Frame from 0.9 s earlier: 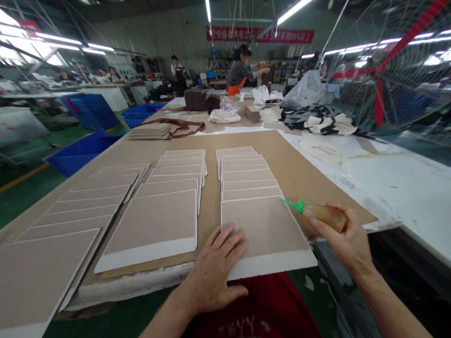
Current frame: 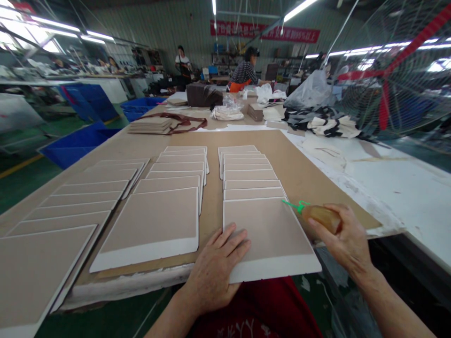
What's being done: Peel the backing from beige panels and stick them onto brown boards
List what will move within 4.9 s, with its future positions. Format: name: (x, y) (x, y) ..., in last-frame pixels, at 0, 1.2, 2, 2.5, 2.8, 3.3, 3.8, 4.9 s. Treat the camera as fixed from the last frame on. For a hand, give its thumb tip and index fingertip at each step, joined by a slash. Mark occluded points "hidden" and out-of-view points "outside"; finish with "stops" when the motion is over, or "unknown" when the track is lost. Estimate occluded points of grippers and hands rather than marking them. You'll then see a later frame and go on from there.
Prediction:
amber glue bottle with green nozzle: (321, 218) (318, 216) (276, 218) (261, 217) (300, 210) (315, 207) (298, 203) (269, 195)
right hand: (311, 219)/(322, 208) (309, 217)/(319, 207) (269, 219)/(276, 208) (255, 219)/(263, 208) (294, 206)/(304, 205) (307, 203)/(319, 200) (290, 201)/(299, 196) (266, 189)/(269, 190)

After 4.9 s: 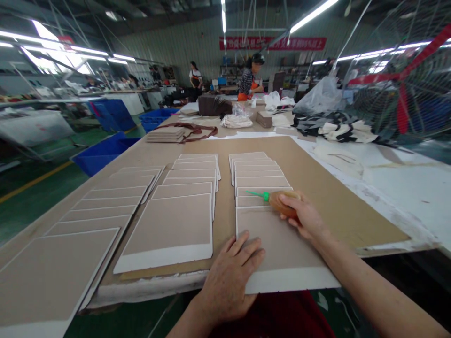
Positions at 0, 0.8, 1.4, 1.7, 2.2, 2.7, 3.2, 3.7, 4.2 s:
amber glue bottle with green nozzle: (283, 202) (325, 202) (295, 194) (278, 193) (268, 191) (316, 186) (303, 185) (292, 184) (270, 181)
right hand: (280, 196)/(283, 197) (318, 196)/(327, 195) (289, 193)/(297, 190) (273, 191)/(280, 188) (262, 190)/(269, 188) (311, 178)/(308, 179) unknown

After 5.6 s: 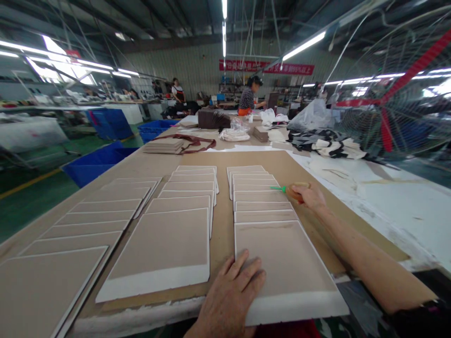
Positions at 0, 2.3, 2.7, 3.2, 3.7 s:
amber glue bottle with green nozzle: (297, 192) (297, 186) (281, 183) hidden hidden
left hand: (257, 320)/(267, 277) (248, 301)/(265, 276) (253, 304)/(265, 277) (249, 301)/(265, 276) (247, 297)/(264, 277)
right hand: (291, 186)/(299, 187) (292, 180)/(296, 183) (276, 178)/(284, 181) unknown

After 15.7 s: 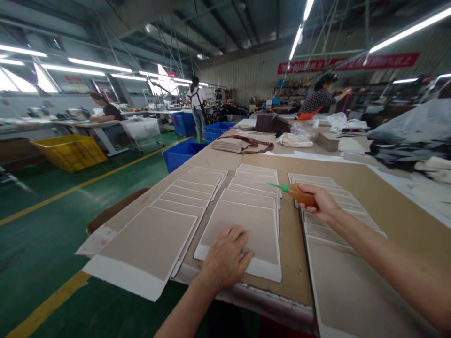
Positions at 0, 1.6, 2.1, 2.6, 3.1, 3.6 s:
amber glue bottle with green nozzle: (302, 195) hidden (254, 190) (254, 188) (304, 193) (305, 195)

